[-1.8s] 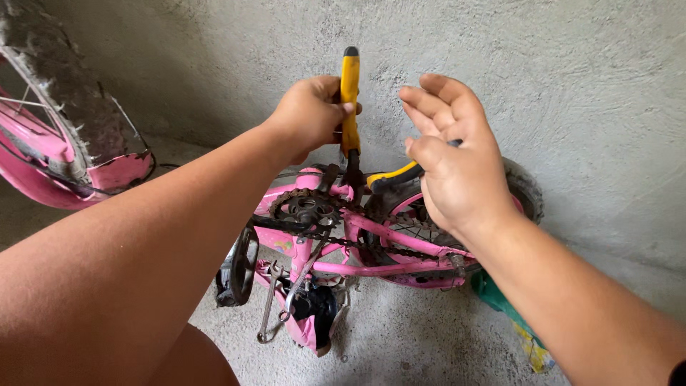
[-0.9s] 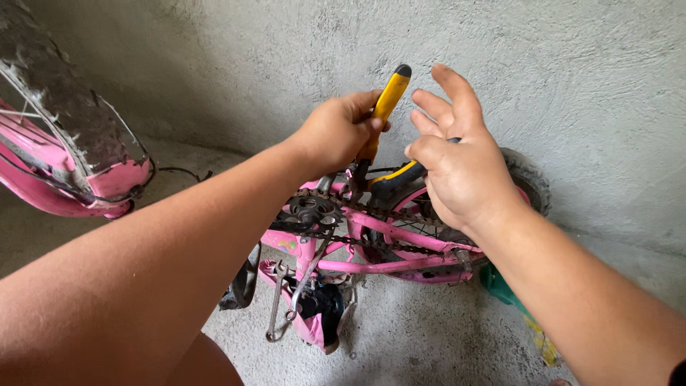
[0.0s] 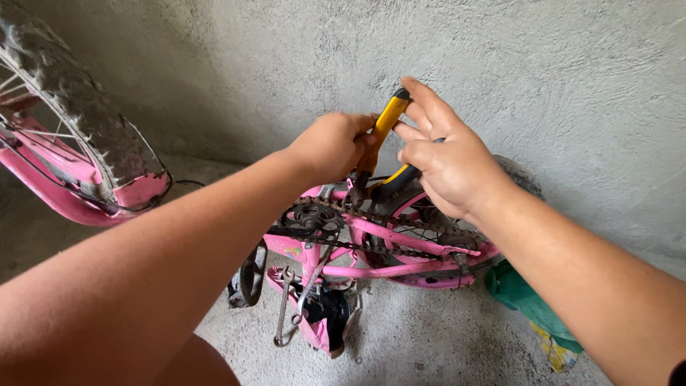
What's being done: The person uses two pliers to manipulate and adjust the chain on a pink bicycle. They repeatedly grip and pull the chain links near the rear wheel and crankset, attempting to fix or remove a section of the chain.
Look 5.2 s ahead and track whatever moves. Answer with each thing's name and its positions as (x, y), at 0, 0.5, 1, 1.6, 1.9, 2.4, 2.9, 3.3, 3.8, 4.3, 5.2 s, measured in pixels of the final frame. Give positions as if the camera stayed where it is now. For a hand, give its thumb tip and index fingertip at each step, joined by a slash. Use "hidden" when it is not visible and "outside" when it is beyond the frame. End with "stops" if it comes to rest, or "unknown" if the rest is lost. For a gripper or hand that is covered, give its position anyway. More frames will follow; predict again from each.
yellow and black pliers: (384, 157) (387, 166) (385, 148) (396, 172) (398, 173) (383, 148) (370, 143) (394, 170) (371, 142) (376, 137) (373, 143)
left hand: (373, 136)/(380, 140) (380, 151)/(390, 145) (377, 138)/(381, 142) (392, 164)/(399, 154) (387, 164)/(395, 158) (375, 137)/(381, 128) (361, 137)/(373, 122) (385, 163)/(394, 151) (363, 131)/(371, 122) (369, 130)/(377, 121) (362, 136)/(371, 124)
right hand: (406, 154)/(408, 80) (420, 176)/(432, 100) (406, 131)/(405, 67) (418, 181)/(426, 118) (415, 187)/(430, 115) (397, 129)/(386, 77) (377, 129)/(367, 73) (416, 182)/(420, 112) (385, 128)/(371, 75) (389, 112)/(376, 68) (387, 130)/(368, 79)

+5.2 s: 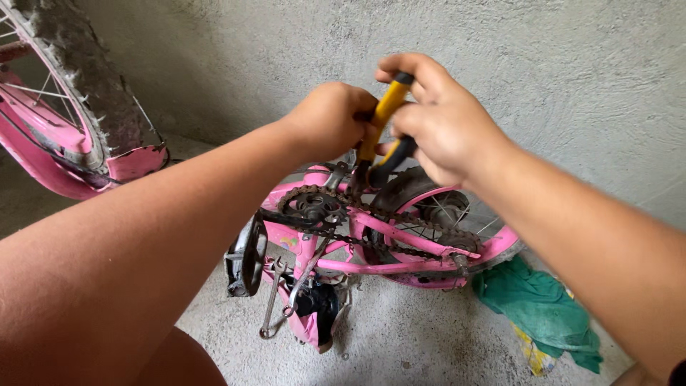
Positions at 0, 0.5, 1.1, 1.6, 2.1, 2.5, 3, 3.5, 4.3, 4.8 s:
yellow and black pliers: (383, 139) (392, 163) (378, 129) (404, 164) (386, 145) (387, 138) (389, 140) (390, 130) (392, 130) (394, 138)
left hand: (371, 131)/(381, 119) (380, 155)/(394, 146) (366, 115)/(369, 109) (393, 154)/(401, 152) (387, 133)/(388, 118) (392, 122)/(384, 118) (374, 168)/(389, 130) (410, 167)/(381, 118) (414, 165)/(403, 107) (399, 180)/(385, 129)
right hand: (400, 126)/(385, 71) (419, 178)/(410, 101) (400, 118)/(386, 44) (435, 182)/(448, 98) (414, 142)/(416, 73) (393, 142)/(397, 60) (392, 142)/(388, 86) (404, 122)/(378, 76) (390, 127)/(386, 82) (399, 135)/(413, 91)

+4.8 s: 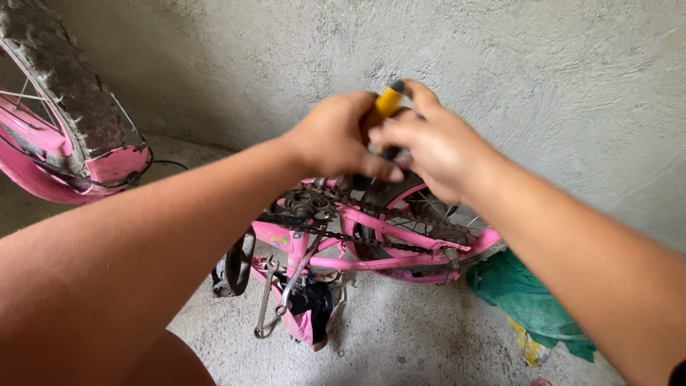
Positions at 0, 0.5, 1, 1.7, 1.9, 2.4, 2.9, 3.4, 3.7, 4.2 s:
yellow and black pliers: (381, 134) (373, 133) (369, 119) (374, 125) (374, 127) (373, 132) (380, 132) (383, 116) (393, 115) (410, 156)
left hand: (387, 176)/(372, 126) (374, 114)/(370, 109) (358, 84)/(357, 75) (371, 90)/(366, 84) (359, 89)/(356, 87) (359, 88)/(357, 87) (382, 103)/(379, 96) (393, 154)/(373, 103) (400, 164)/(378, 100) (399, 195)/(405, 132)
right hand: (385, 131)/(398, 87) (380, 133)/(396, 136) (382, 102)/(396, 94) (399, 110)/(409, 99) (405, 117)/(415, 110) (403, 129)/(412, 121) (403, 121)/(415, 112) (411, 115)/(425, 89) (415, 129)/(391, 56) (426, 197)/(420, 107)

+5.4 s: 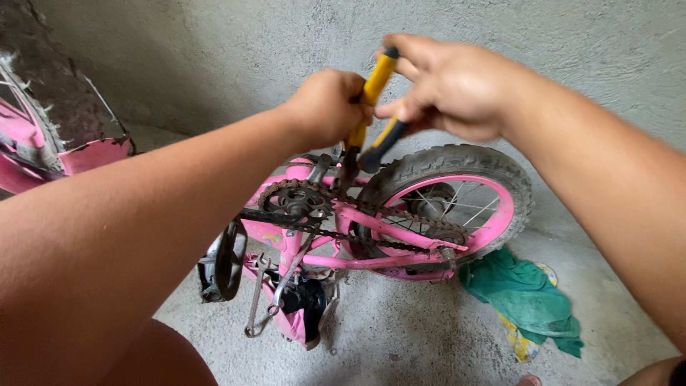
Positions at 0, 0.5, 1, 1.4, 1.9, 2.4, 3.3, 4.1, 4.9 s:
yellow and black pliers: (371, 120) (397, 172) (355, 121) (356, 118) (381, 134) (382, 133) (384, 131) (384, 140) (366, 123)
left hand: (370, 114)/(366, 106) (385, 164)/(395, 155) (352, 112)/(348, 104) (351, 106)/(347, 94) (375, 114)/(366, 102) (377, 121)/(371, 109) (376, 119)/(371, 107) (369, 127)/(388, 125) (363, 102)/(359, 98)
right hand: (406, 112)/(385, 41) (424, 212)/(446, 109) (382, 95)/(378, 63) (367, 87)/(374, 70) (419, 131)/(433, 119) (409, 128)/(422, 116) (406, 128)/(420, 109) (411, 147)/(408, 67) (403, 117)/(400, 41)

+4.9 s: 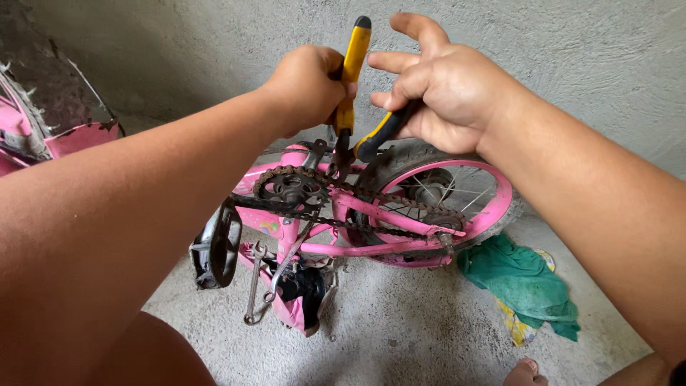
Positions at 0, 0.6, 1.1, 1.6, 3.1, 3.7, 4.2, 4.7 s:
yellow and black pliers: (360, 107) (367, 111) (374, 124) (374, 137) (380, 139) (460, 102) (472, 94) (472, 98)
left hand: (357, 85)/(354, 82) (371, 99)/(367, 89) (381, 104)/(379, 108) (382, 113)/(382, 112) (385, 121)/(386, 123) (354, 116)/(328, 123) (312, 181)/(302, 176) (305, 191)/(294, 182)
right hand: (398, 99)/(395, 19) (399, 106)/(364, 28) (409, 133)/(393, 46) (411, 157)/(411, 65) (406, 154)/(413, 78) (523, 76)/outside (523, 61)/(537, 12) (518, 73)/outside

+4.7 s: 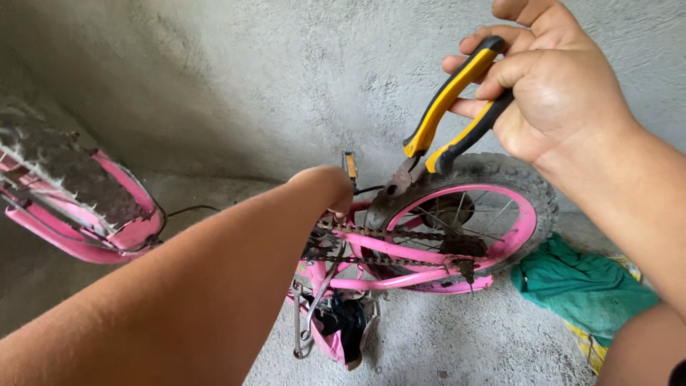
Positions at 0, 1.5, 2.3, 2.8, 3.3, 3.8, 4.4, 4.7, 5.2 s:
yellow and black pliers: (448, 121) (394, 138) (344, 155) (345, 165) (338, 160) (354, 159) (354, 149) (352, 145) (359, 160)
left hand: (335, 223)/(326, 216) (345, 189)/(327, 148) (332, 137)/(329, 132) (330, 144)/(332, 140) (330, 132)/(329, 121) (353, 142)/(353, 135) (352, 131)/(355, 124) (351, 132)/(356, 131) (344, 177)/(362, 157)
right hand: (485, 89)/(496, 10) (407, 107)/(403, 74) (378, 139)/(368, 78) (380, 169)/(367, 118) (376, 196)/(359, 172) (364, 178)/(360, 168) (356, 159)/(352, 99) (359, 155)/(323, 81) (363, 178)/(342, 92)

